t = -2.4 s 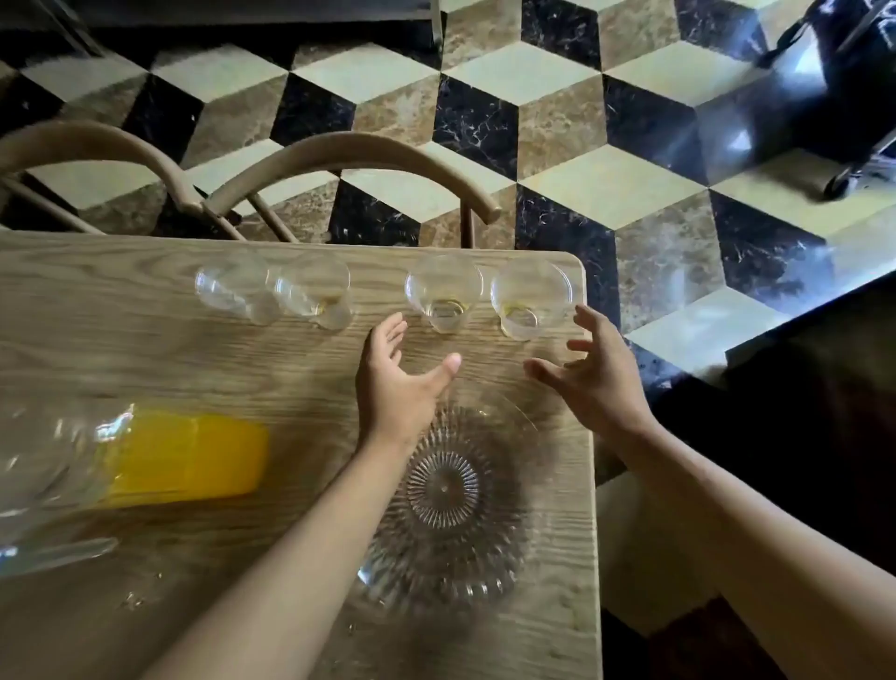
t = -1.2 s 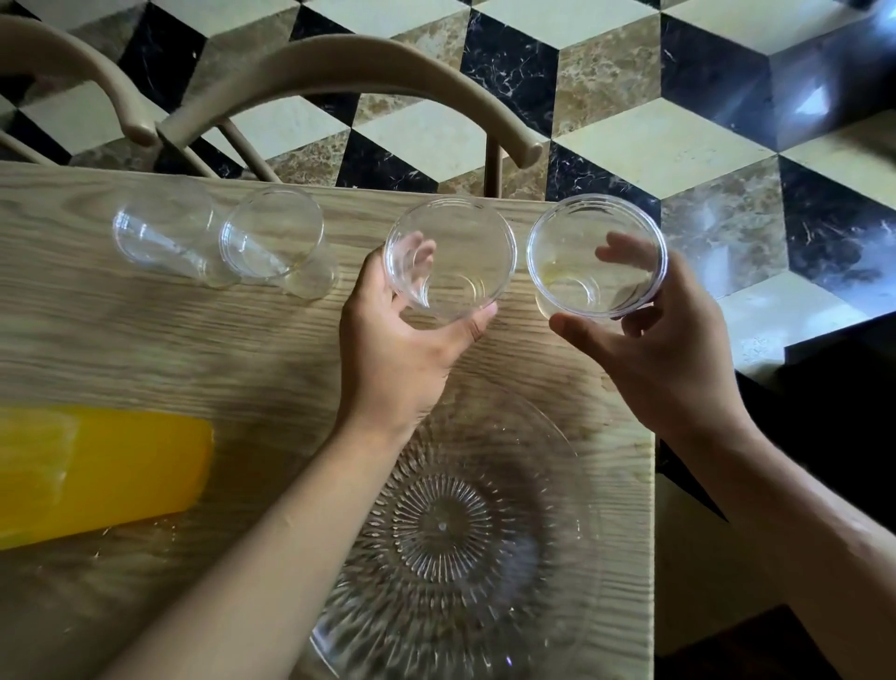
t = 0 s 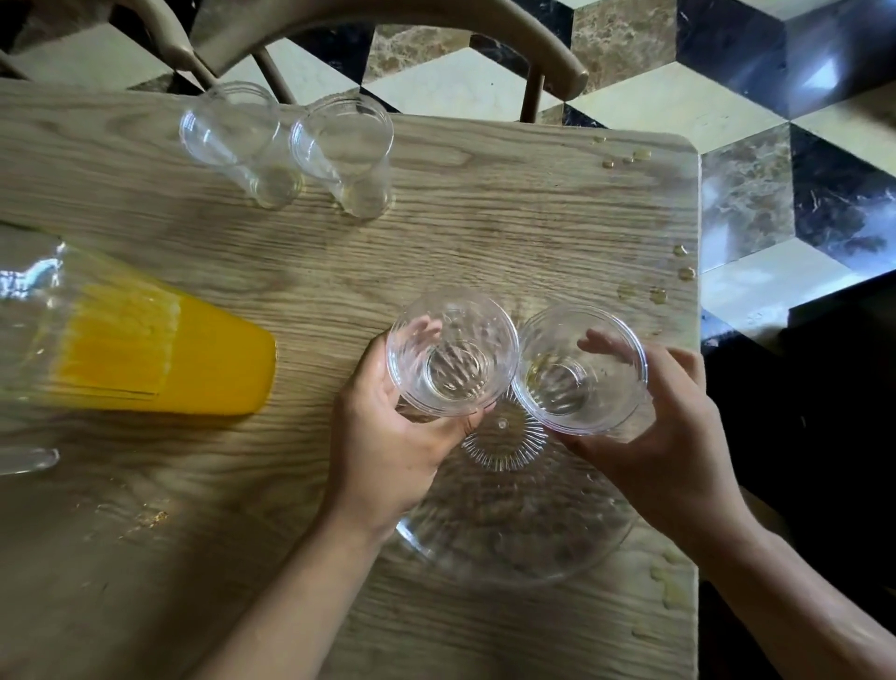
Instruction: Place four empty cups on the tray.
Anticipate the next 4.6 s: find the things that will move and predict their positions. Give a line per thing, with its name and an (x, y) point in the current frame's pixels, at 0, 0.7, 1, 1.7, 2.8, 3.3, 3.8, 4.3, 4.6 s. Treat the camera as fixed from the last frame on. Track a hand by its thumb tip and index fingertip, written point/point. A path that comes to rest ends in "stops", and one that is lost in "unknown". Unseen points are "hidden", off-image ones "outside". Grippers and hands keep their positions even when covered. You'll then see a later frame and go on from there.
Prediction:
clear plastic cup: (346, 151) (346, 151) (346, 151) (346, 151) (346, 151) (346, 151) (346, 151) (356, 151) (375, 161)
left hand: (494, 411)/(430, 324) (486, 415)/(424, 325) (496, 422)/(420, 321) (489, 451)/(356, 304) unknown
right hand: (549, 440)/(582, 344) (549, 445)/(582, 343) (548, 444)/(579, 343) (570, 477)/(625, 291) unknown

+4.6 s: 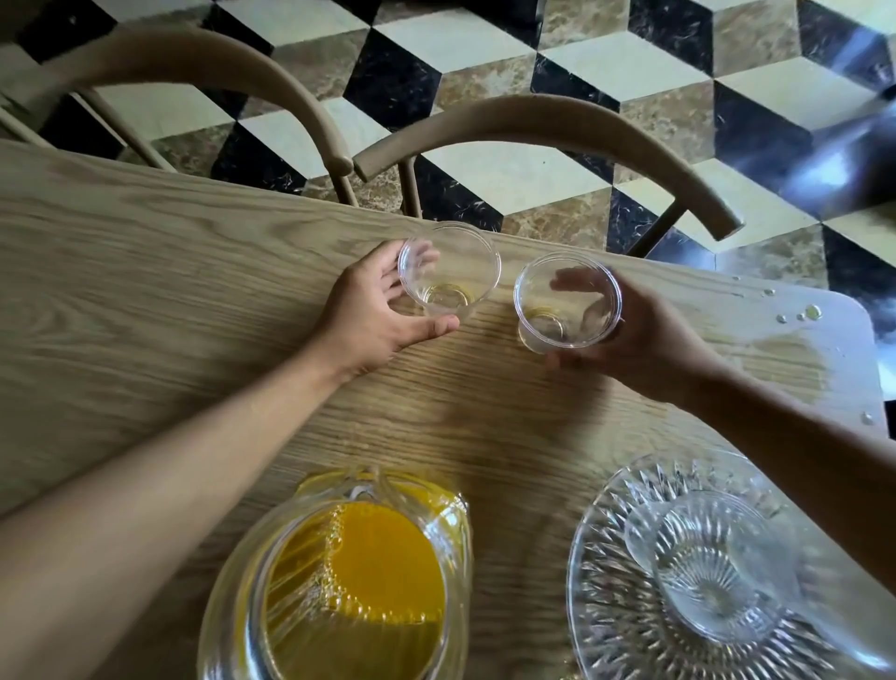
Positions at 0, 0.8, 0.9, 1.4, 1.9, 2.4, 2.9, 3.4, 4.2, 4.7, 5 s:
clear plastic cup: (449, 272) (450, 210) (453, 189) outside hidden outside outside outside outside outside outside
clear plastic cup: (566, 303) (607, 264) (626, 252) outside hidden outside outside outside outside outside outside
left hand: (453, 333)/(424, 252) (453, 290)/(421, 191) (458, 273)/(421, 167) (612, 130)/outside unknown
right hand: (550, 368)/(559, 288) (580, 338)/(594, 246) (592, 331)/(610, 231) (859, 328)/outside outside outside outside outside/(812, 665) outside/(810, 650) outside/(831, 648) outside

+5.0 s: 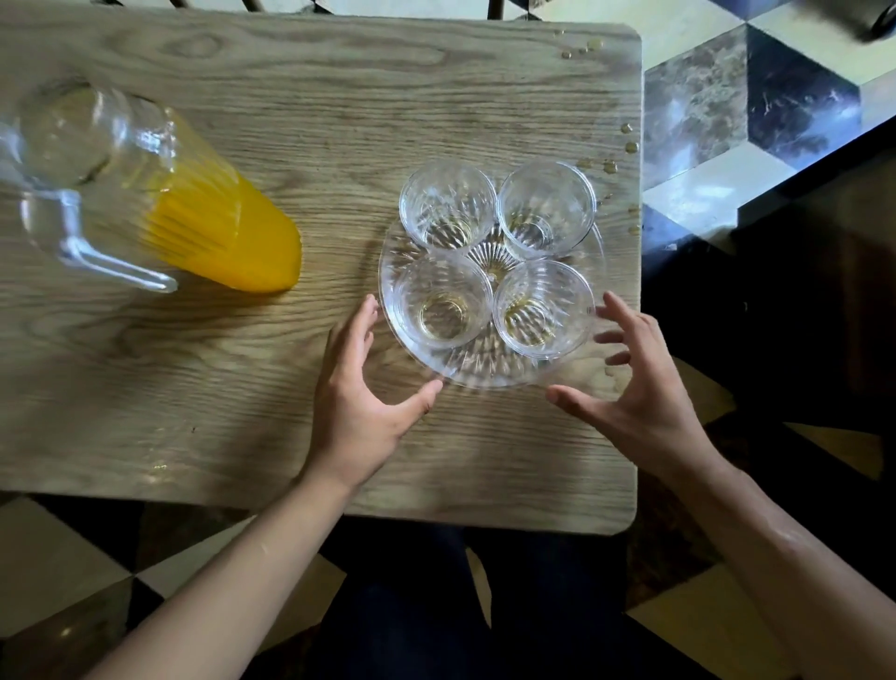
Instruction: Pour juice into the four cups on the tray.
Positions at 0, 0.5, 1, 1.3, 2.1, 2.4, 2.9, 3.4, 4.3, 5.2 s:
glass pitcher of orange juice: (168, 196) (168, 196) (168, 196) (168, 196) (162, 176) (157, 185) (181, 222) (379, 401) (727, 406) (733, 347)
left hand: (441, 385)/(371, 305) (405, 464)/(328, 380) (186, 445)/(120, 384) (145, 322)/(95, 251) (172, 260)/(195, 199) (179, 273)/(186, 207) (239, 324)/(218, 255) (452, 490)/(356, 377) (732, 489)/(625, 380) (756, 412)/(660, 359)
right hand: (550, 397)/(602, 297) (545, 439)/(556, 402) (309, 361)/(318, 399) (177, 280)/(193, 270) (107, 253)/(129, 273) (92, 233)/(136, 287) (133, 276)/(169, 345) (483, 565)/(451, 612) outside (868, 325)/(883, 403)

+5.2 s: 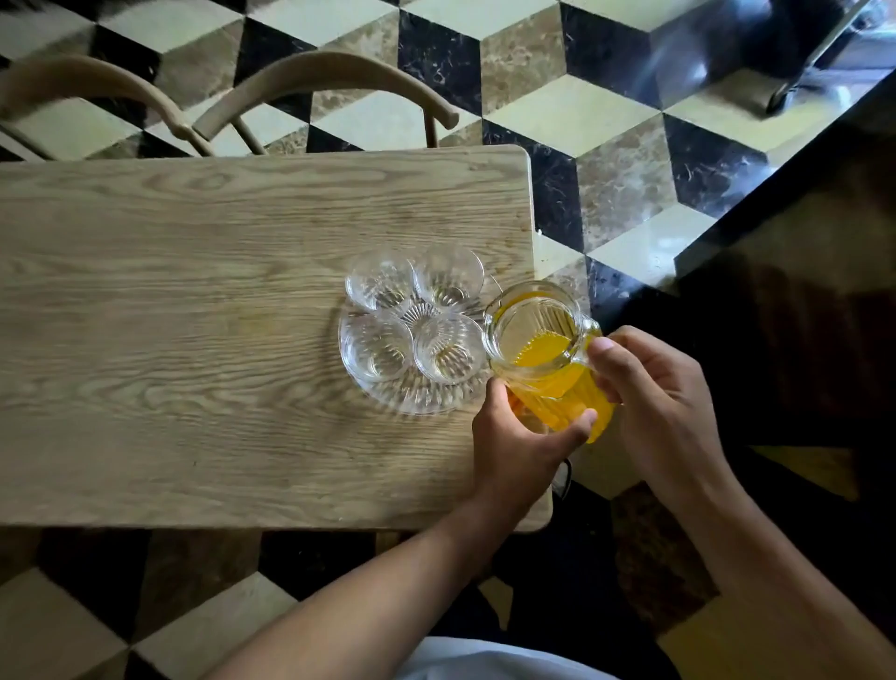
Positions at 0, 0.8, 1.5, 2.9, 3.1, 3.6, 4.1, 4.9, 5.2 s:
glass pitcher of orange juice: (550, 365) (536, 363) (529, 368) (520, 368) (520, 369) (524, 372) (524, 373) (526, 376) (530, 377)
left hand: (593, 413)/(535, 381) (582, 403)/(534, 388) (585, 401)/(538, 378) (598, 409)/(561, 382) (601, 412)/(563, 389) (612, 402)/(571, 389) (614, 402)/(574, 391) (615, 398)/(577, 395) (617, 411)/(578, 391)
right hand: (592, 341)/(604, 388) (550, 316)/(550, 362) (519, 317)/(530, 357) (491, 311)/(510, 351) (489, 312)/(510, 351) (481, 315)/(516, 353) stops

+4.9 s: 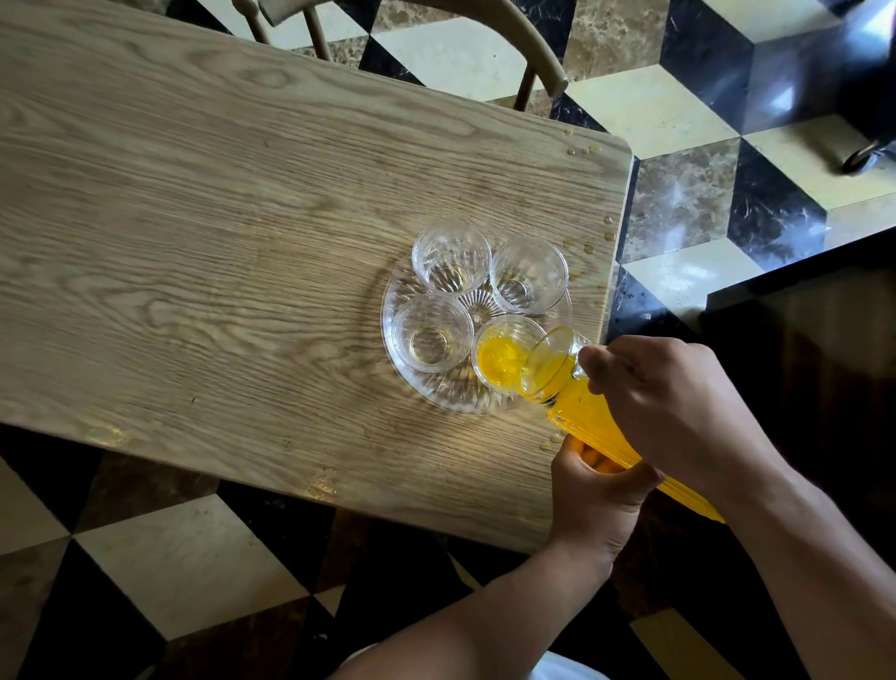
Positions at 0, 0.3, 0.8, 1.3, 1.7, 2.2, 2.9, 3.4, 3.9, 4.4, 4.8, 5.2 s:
glass pitcher of orange juice: (610, 421) (611, 421) (611, 423) (613, 422) (613, 421) (609, 418) (602, 406) (612, 379) (648, 347) (643, 325) (642, 319) (642, 317)
left hand: (693, 467)/(636, 441) (680, 473)/(639, 438) (676, 474)/(641, 442) (681, 464)/(646, 437) (684, 464)/(650, 436) (674, 467)/(639, 438) (647, 464)/(614, 418) (654, 430)/(619, 398) (687, 392)/(656, 370) (695, 357)/(657, 349) (696, 344)/(651, 351) (698, 340)/(650, 361)
right hand: (582, 344)/(600, 392) (582, 342)/(601, 392) (579, 344)/(601, 391) (582, 341)/(600, 390) (579, 336)/(598, 387) (576, 335)/(596, 386) (589, 320)/(589, 376) (613, 288)/(610, 344) (638, 253)/(641, 308) (618, 236)/(628, 287) (605, 230)/(623, 282) (594, 229)/(615, 280)

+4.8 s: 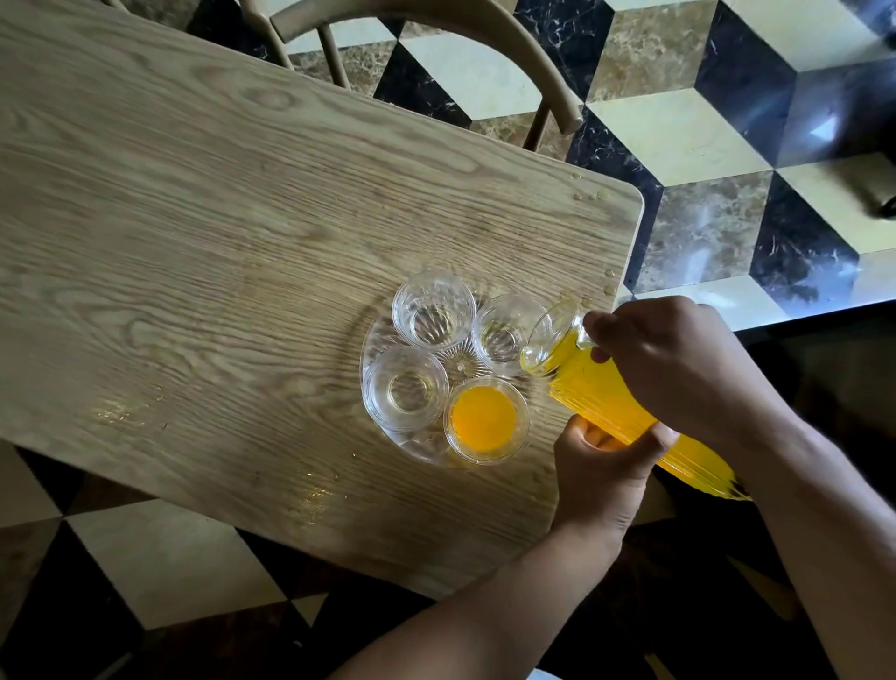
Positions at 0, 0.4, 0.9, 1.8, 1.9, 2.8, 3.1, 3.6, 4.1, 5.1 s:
glass pitcher of orange juice: (623, 401) (623, 400) (623, 399) (626, 407) (627, 408) (628, 407) (626, 404) (622, 394) (605, 384) (544, 363)
left hand: (680, 432)/(635, 428) (681, 430)/(631, 440) (684, 429)/(638, 440) (683, 430)/(633, 457) (683, 431)/(631, 455) (687, 437)/(645, 456) (688, 431)/(631, 449) (684, 424)/(616, 436) (673, 415)/(606, 422) unknown
right hand: (588, 309)/(603, 364) (576, 306)/(595, 360) (572, 299)/(593, 356) (569, 302)/(591, 355) (568, 301)/(590, 355) (569, 299)/(588, 353) (574, 297)/(591, 349) (579, 290)/(590, 348) (573, 270)/(576, 330) (477, 245)/(503, 306)

